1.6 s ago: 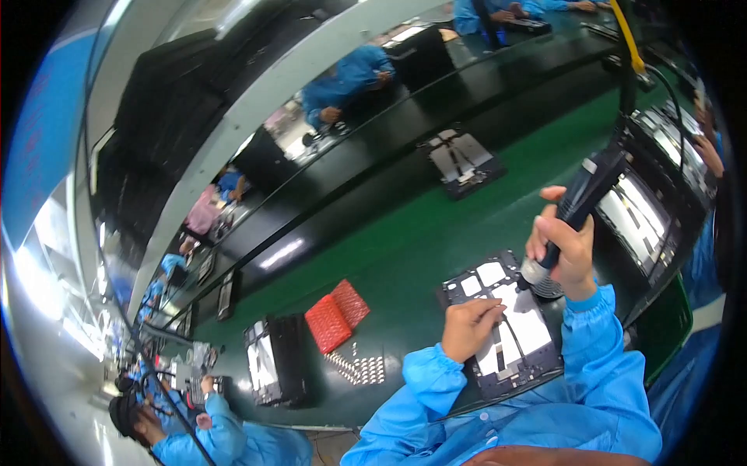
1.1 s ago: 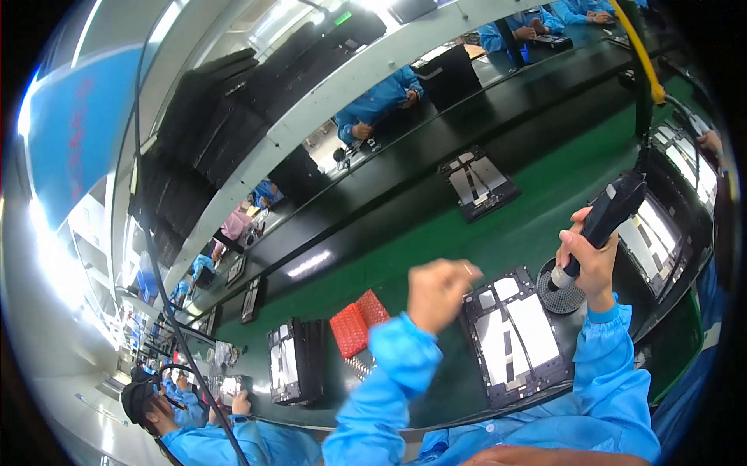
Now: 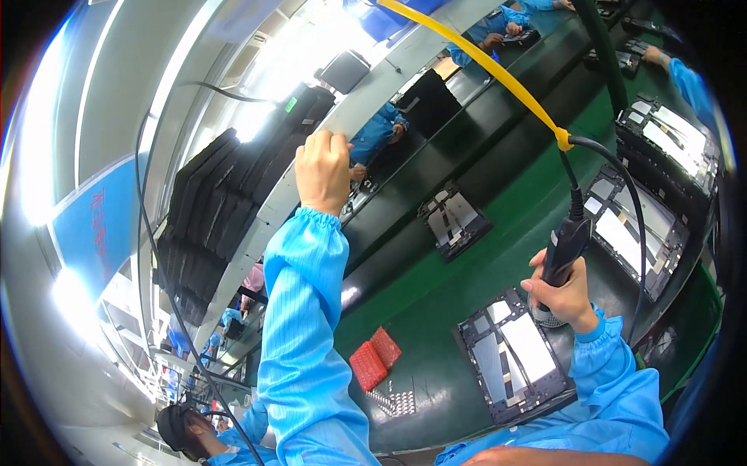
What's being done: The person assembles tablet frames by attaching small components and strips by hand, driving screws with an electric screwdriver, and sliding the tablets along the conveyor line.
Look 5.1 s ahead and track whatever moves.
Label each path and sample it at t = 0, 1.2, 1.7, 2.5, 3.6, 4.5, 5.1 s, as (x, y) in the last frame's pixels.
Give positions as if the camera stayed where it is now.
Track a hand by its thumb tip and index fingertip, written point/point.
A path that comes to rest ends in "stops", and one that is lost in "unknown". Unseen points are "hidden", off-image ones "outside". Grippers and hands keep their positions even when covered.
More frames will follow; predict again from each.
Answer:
black electric screwdriver: hidden (550, 253) (554, 251) (609, 195) (586, 208) (606, 186) (592, 210)
black tablet frame with silver panels: (512, 356) (512, 356) (512, 356) (512, 356) (512, 356) (512, 356) (516, 335)
round perforated screw tray: (547, 310) (547, 310) (547, 310) (547, 310) (564, 282) (562, 281) (587, 291)
left hand: (349, 145)/(342, 145) (512, 343)/(503, 335) (520, 345)/(506, 330) (571, 381)/(575, 341) (580, 297)/(557, 255) (562, 269)/(533, 248) (512, 365)/(502, 350)

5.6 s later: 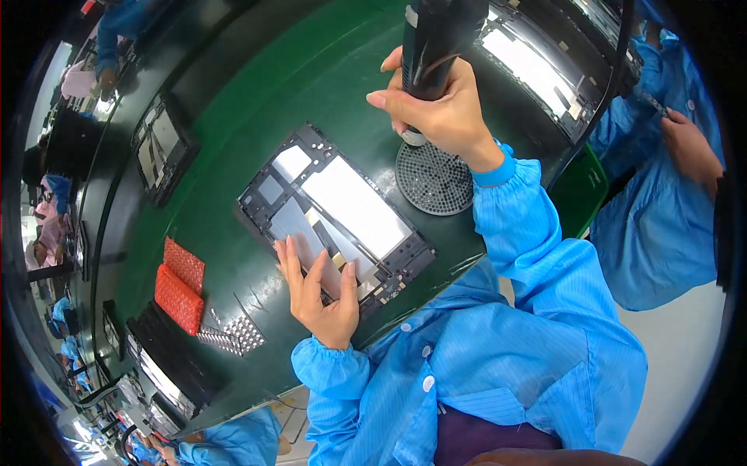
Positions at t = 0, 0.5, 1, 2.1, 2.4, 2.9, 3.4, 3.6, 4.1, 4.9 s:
black electric screwdriver: (434, 49) (449, 43) (374, 117) (372, 84) (203, 144) (212, 149) (218, 144) (211, 158) (351, 87) (366, 160)
black tablet frame with silver panels: (335, 225) (339, 220) (330, 228) (330, 228) (330, 228) (330, 228) (330, 228) (330, 228) (235, 150) (172, 121)
black tablet frame with silver panels: (163, 149) (163, 149) (163, 149) (163, 149) (163, 149) (163, 149) (163, 149) (163, 149) (163, 149) (130, 205)
small metal component: hidden hidden hidden (230, 312) (226, 311) (242, 308) (262, 304) stops
left hand: (345, 265)/(326, 251) (351, 260)/(333, 245) (263, 302)/(256, 296) (233, 313)/(230, 313) (228, 310)/(227, 307) (266, 305)/(262, 297) (294, 307)/(281, 301) (384, 323)/(371, 309) (308, 194)/(293, 171) (128, 227)/(135, 237)
right hand: (374, 101)/(386, 69) (385, 89)/(395, 57) (334, 153)/(317, 94) (291, 174)/(289, 123) (194, 228)/(187, 190) (202, 217)/(197, 186) (207, 219)/(204, 186) (208, 234)/(210, 206) (286, 177)/(278, 122) (321, 226)/(305, 147)

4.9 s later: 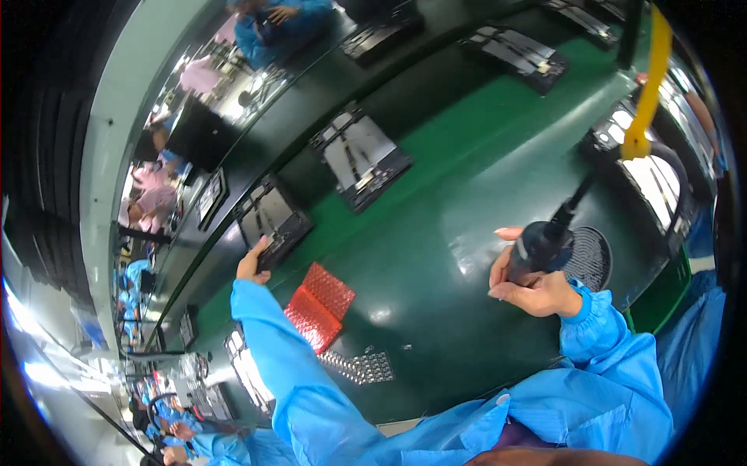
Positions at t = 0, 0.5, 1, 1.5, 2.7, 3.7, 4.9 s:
black electric screwdriver: (539, 250) (631, 176) (602, 163) (597, 155) (608, 218) (461, 207) (421, 217)
black tablet frame with silver panels: (272, 220) (404, 269) (505, 285) (517, 270) (481, 289) stops
small metal component: (406, 347) (406, 347) (406, 347) (406, 347) (401, 340) (444, 270) hidden
left hand: (262, 239)/(265, 249) (377, 323)/(368, 310) (502, 355)/(499, 326) (513, 344)/(515, 323) (401, 341)/(397, 335) (442, 265)/(441, 265) (436, 259)/(435, 260)
right hand: (495, 293)/(496, 231) (560, 220)/(578, 181) (558, 203)/(568, 175) (560, 196)/(570, 173) (560, 233)/(567, 193) (412, 269)/(412, 231) (396, 283)/(400, 254)

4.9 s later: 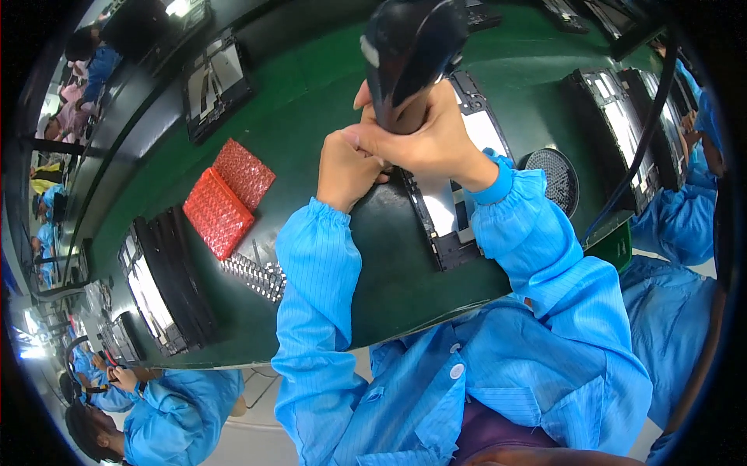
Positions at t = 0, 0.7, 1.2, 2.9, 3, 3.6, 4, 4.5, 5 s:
black electric screwdriver: (409, 61) (622, 120) (596, 105) (463, 93) (464, 92) (451, 95) (450, 95) (462, 98) (451, 94)
black tablet frame with silver panels: (453, 181) (480, 199) (487, 203) (455, 230) stops
left hand: (389, 146)/(387, 148) (408, 124)/(397, 117) (406, 119)/(396, 123) (404, 203)/(395, 189) (407, 208)/(399, 193) (398, 216)/(396, 198) (396, 215)/(393, 201) (406, 209)/(400, 200) (413, 229)/(396, 217)
right hand: (353, 141)/(365, 106) (567, 124)/(581, 100) (547, 122)/(559, 102) (376, 165)/(381, 118) (376, 165)/(381, 118) (368, 177)/(371, 134) (370, 175)/(370, 132) (374, 175)/(373, 130) (368, 173)/(369, 130)

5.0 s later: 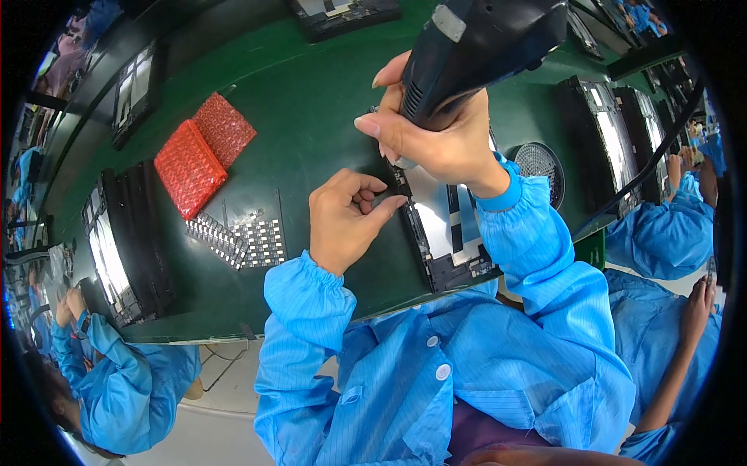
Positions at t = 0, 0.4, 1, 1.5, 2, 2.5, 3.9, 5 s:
black electric screwdriver: (467, 58) (456, 63) (629, 98) (626, 144) (607, 166) (644, 125) (607, 105) (636, 127)
black tablet frame with silver panels: (444, 207) (444, 207) (442, 120) (435, 11) outside stops
black tablet frame with silver panels: (344, 14) (344, 14) (344, 14) (344, 14) (284, 2) (376, 84) (490, 141) (463, 151)
left hand: (397, 203)/(380, 189) (412, 223)/(398, 214) (404, 219)/(423, 188) (388, 70)/(395, 44) (262, 57)/(262, 28) (311, 157)/(305, 117) (467, 247)/(474, 216) (282, 179)/(288, 166)
right hand: (367, 125)/(376, 80) (364, 134)/(377, 101) (532, 86)/(555, 47) (555, 133)/(576, 107) (535, 165)/(561, 133) (592, 116)/(607, 81) (568, 106)/(576, 92) (565, 116)/(586, 83)

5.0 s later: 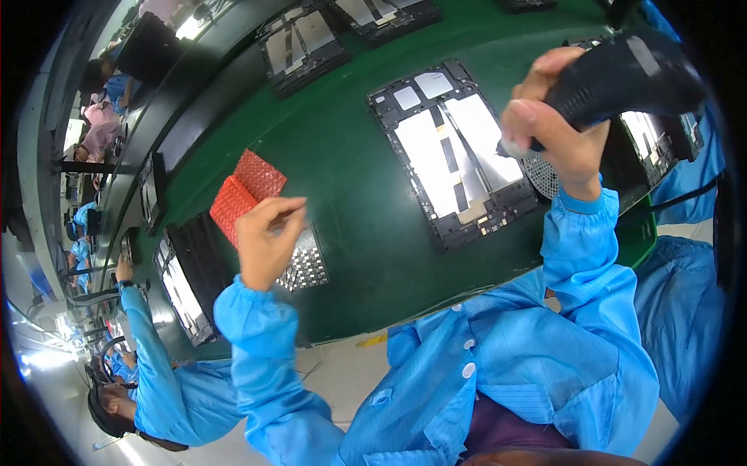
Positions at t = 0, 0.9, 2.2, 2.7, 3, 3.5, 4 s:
black electric screwdriver: (607, 87) (413, 38) (533, 41) (587, 64) (589, 60) (584, 63) (485, 27)
black tablet frame with silver panels: (453, 154) (453, 154) (453, 154) (464, 152) (473, 151) (455, 157) (452, 171)
left hand: (310, 216)/(313, 204) (400, 145)/(398, 143) (378, 121)/(353, 96) (377, 67)/(380, 71) (379, 66)/(384, 71) (368, 77)/(373, 78) (414, 185)/(400, 171)
right hand: (520, 105)/(534, 58) (359, 105)/(362, 69) (450, 89)/(467, 59) (535, 81)/(547, 62) (538, 81)/(549, 64) (534, 81)/(546, 63) (413, 74)/(418, 28)

